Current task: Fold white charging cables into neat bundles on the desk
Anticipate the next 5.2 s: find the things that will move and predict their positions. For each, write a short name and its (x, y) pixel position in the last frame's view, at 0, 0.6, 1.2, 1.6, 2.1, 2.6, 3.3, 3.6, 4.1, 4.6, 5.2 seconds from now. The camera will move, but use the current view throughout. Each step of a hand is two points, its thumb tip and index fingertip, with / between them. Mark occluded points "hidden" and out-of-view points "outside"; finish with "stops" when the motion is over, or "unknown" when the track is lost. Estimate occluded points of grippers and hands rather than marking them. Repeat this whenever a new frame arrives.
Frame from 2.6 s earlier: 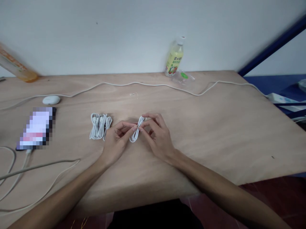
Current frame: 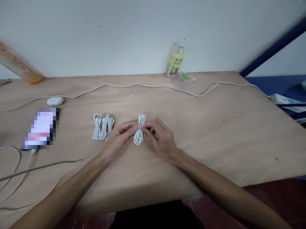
thin white twist tie: (141, 129) (141, 128) (141, 129) hidden hidden hidden (142, 129) hidden hidden hidden (148, 127)
left hand: (142, 126)/(143, 125) (144, 129)/(145, 126) (146, 133)/(143, 128) (147, 135)/(143, 128) (147, 134)/(144, 129) (147, 134)/(144, 129) (144, 130)/(147, 129) (147, 135)/(147, 129) (146, 132)/(144, 128) (145, 134)/(143, 124) (140, 129)/(139, 123)
right hand: (144, 129)/(140, 132) (143, 128)/(141, 130) (142, 128)/(143, 131) (142, 127)/(145, 133) (142, 128)/(145, 137) (143, 127)/(148, 138) (143, 126)/(145, 136) (143, 125)/(146, 135) (142, 127)/(144, 135) (139, 131)/(140, 136) (151, 125)/(156, 129)

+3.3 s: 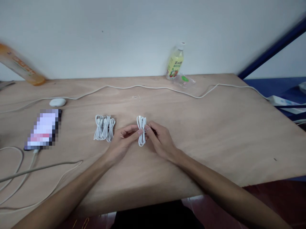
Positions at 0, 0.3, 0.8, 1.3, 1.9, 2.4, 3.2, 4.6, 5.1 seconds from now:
white USB charging cable: (142, 130) (142, 131) (139, 130) (141, 129) (136, 129) (139, 132) (139, 133) (139, 136) (140, 136)
thin white twist tie: (143, 130) hidden hidden hidden (149, 128) hidden hidden hidden hidden
left hand: (145, 130)/(148, 130) (148, 135)/(148, 130) (147, 132)/(145, 129) (146, 134)/(143, 124) (141, 129)/(140, 124) (142, 128)/(145, 119) (147, 133)/(142, 120) (141, 128)/(140, 136) (141, 129)/(140, 139)
right hand: (144, 127)/(146, 136) (144, 126)/(146, 135) (142, 128)/(145, 135) (140, 132)/(141, 137) (152, 126)/(156, 130) (145, 124)/(146, 128) (141, 128)/(144, 132) (141, 130)/(143, 136) (142, 128)/(143, 135)

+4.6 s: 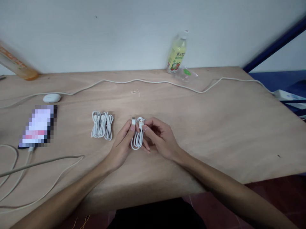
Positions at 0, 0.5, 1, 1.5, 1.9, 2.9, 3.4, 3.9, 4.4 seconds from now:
right hand: (140, 127)/(142, 133) (141, 125)/(142, 133) (142, 124)/(143, 131) (142, 123)/(143, 130) (141, 123)/(143, 130) (140, 126)/(138, 126) (138, 128)/(147, 135) stops

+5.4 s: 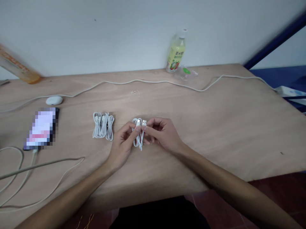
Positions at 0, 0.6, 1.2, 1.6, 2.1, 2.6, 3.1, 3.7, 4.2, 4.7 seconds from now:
white USB charging cable: (139, 134) (139, 134) (139, 133) (139, 133) (141, 135) (141, 131) (137, 127) (138, 127) (140, 126) (139, 125)
left hand: (144, 126)/(142, 133) (144, 127)/(142, 134) (144, 126)/(143, 134) (143, 126)/(142, 134) (151, 137)/(144, 129) (146, 130)/(145, 116) (140, 123)/(142, 112) (142, 124)/(147, 112) (137, 121)/(148, 117) (133, 119)/(143, 117)
right hand: (139, 127)/(148, 133) (139, 126)/(147, 133) (139, 126)/(147, 134) (139, 126)/(148, 133) (139, 129)/(143, 132) (140, 128)/(140, 117) (138, 127)/(141, 137) (143, 122)/(142, 130) (142, 122)/(142, 130) (151, 111)/(146, 121)

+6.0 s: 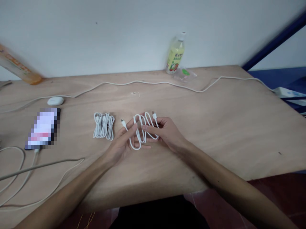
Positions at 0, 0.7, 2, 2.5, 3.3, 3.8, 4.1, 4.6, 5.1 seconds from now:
left hand: (143, 125)/(143, 109) (143, 124)/(144, 112) (133, 121)/(141, 112) (133, 121)/(141, 112) (140, 125)/(142, 112) (137, 126)/(141, 109) (135, 123)/(141, 109) stops
right hand: (140, 128)/(141, 127) (141, 124)/(141, 124) (146, 117)/(144, 130) (146, 117)/(142, 129) (149, 118)/(143, 124) (151, 116)/(143, 121) (151, 116)/(145, 121) stops

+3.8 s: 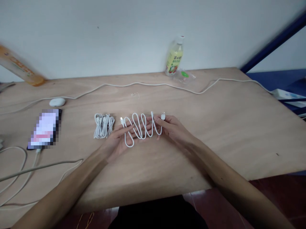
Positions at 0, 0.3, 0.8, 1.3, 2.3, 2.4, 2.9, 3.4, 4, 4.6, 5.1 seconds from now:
left hand: (137, 127)/(141, 110) (135, 124)/(141, 110) (135, 124)/(141, 110) (135, 124)/(141, 110) (134, 123)/(142, 111) (135, 123)/(141, 110) (134, 123)/(141, 111) (134, 122)/(140, 110) (134, 123)/(142, 111) (134, 123)/(142, 112) (125, 115)/(142, 114)

